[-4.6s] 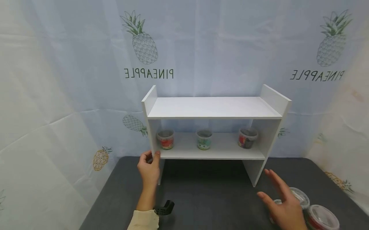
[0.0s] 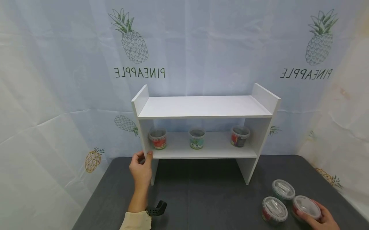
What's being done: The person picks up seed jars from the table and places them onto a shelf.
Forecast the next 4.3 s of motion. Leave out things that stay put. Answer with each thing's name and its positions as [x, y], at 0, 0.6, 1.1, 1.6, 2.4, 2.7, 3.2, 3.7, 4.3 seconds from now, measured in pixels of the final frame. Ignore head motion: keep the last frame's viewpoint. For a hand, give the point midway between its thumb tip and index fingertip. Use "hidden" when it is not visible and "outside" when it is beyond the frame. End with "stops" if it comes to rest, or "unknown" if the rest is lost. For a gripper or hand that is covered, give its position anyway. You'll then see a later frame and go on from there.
wide seed jar with red label: [306, 210] [305, 209] [304, 209] [307, 207] [305, 204] [303, 203] [300, 200] [298, 191] [283, 157]

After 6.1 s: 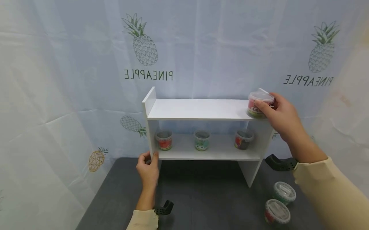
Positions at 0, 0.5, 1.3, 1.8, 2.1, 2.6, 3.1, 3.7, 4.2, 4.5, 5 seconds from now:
wide seed jar with red label: [260, 105] [254, 100] stops
right hand: [263, 97] [258, 90] [261, 89] [267, 93] [279, 106] [284, 157] [280, 185] [274, 196] [278, 204] [278, 208] [281, 210]

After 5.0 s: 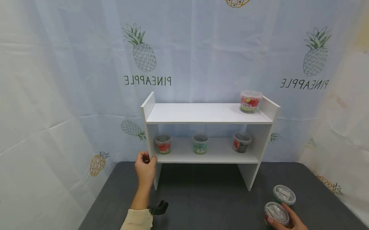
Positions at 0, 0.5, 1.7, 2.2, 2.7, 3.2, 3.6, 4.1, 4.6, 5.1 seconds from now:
dark seed jar with red label: [276, 215] [276, 215] [276, 215] [276, 215] [275, 215] [276, 215] [277, 213] [273, 187] [261, 149] [241, 126]
right hand: [281, 215] [281, 215] [276, 216] [277, 216] [278, 217] [278, 213] [280, 209] [277, 183] [263, 145] [242, 119]

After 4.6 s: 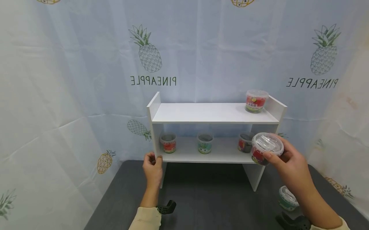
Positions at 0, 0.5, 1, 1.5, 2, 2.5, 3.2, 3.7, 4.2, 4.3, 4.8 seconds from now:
dark seed jar with red label: [266, 149] [246, 126] [224, 111] [213, 105] [209, 103] stops
right hand: [269, 145] [248, 119] [224, 105] [212, 99] [208, 97] [213, 93] [250, 116] [292, 155] [305, 184] [304, 188] [295, 193]

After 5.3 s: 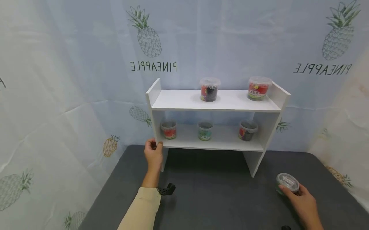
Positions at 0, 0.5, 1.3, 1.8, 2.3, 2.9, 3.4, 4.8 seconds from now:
seed jar with green label: [287, 185] [288, 186] [288, 187] [289, 187] [289, 186] [289, 186] [287, 186] [195, 102]
right hand: [294, 185] [293, 185] [293, 184] [293, 186] [292, 185] [295, 184] [293, 184] [198, 97]

